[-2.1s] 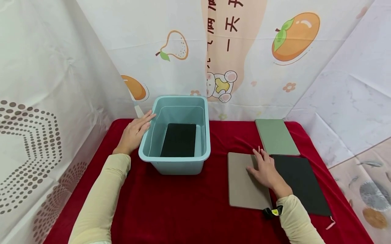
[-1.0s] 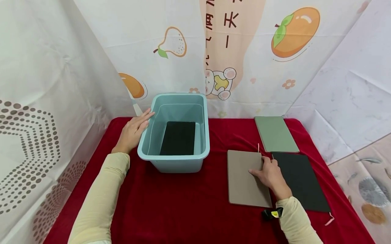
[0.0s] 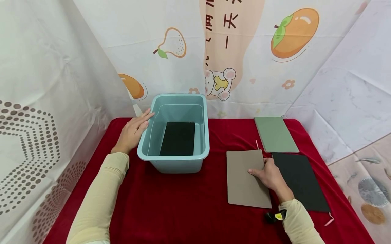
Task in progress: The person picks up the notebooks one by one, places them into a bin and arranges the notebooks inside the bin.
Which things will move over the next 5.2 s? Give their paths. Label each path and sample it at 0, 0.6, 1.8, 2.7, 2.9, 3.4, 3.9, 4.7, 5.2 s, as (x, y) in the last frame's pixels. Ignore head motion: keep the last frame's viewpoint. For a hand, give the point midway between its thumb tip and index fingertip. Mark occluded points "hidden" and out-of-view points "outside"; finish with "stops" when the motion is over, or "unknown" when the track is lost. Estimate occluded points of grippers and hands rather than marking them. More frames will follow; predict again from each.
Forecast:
taupe notebook: (247, 178) (247, 177) (248, 171) (250, 160) (251, 157) (253, 147) (255, 138) (251, 129) (246, 121)
right hand: (257, 168) (258, 163) (260, 156) (263, 144) (264, 140) (267, 131) (270, 122) (265, 110) (261, 103)

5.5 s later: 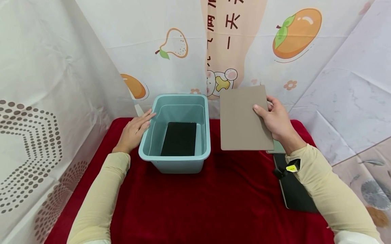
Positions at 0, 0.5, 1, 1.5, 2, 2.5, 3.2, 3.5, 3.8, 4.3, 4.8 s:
taupe notebook: (245, 118) (240, 114) (232, 110) (223, 108) (217, 105) (209, 105) (199, 105) (196, 108) (193, 108) (189, 109) (184, 113)
right hand: (259, 100) (252, 96) (243, 93) (235, 90) (228, 87) (221, 87) (211, 88) (207, 91) (204, 91) (199, 94) (192, 98)

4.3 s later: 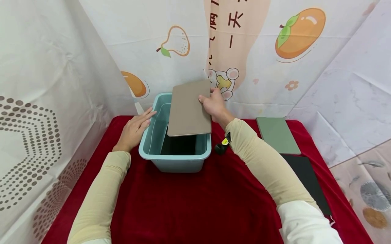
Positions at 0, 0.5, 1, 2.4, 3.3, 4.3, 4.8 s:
taupe notebook: (191, 108) (185, 112) (181, 114) (171, 123) (175, 127) (175, 132) (177, 136)
right hand: (200, 93) (193, 97) (196, 96) (185, 103) (186, 105) (182, 110) (179, 115)

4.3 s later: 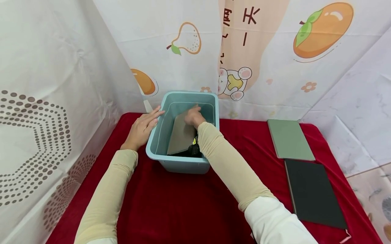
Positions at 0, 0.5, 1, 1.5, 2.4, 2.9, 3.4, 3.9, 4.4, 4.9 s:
right hand: (191, 110) (187, 115) (185, 113) (184, 113) (186, 103) (196, 99) (207, 98) (215, 99) (226, 103) (238, 112)

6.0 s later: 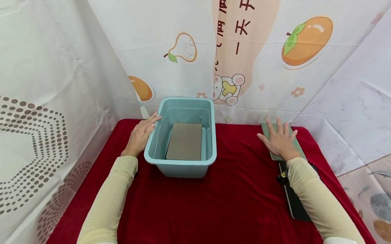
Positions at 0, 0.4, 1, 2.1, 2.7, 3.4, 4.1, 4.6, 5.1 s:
right hand: (263, 127) (274, 132) (285, 139) (290, 145) (291, 146) (294, 139) (297, 136) stops

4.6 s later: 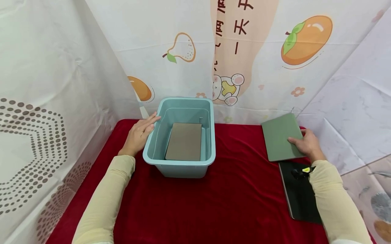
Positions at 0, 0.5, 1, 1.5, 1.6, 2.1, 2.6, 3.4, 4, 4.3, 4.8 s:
green notebook: (283, 137) (283, 137) (281, 136) (277, 134) (276, 132) (273, 125) (266, 117) (256, 110) (245, 106) (241, 105) (233, 103)
right hand: (297, 134) (297, 134) (295, 133) (292, 131) (291, 130) (286, 122) (279, 113) (269, 106) (259, 101) (254, 100) (246, 99)

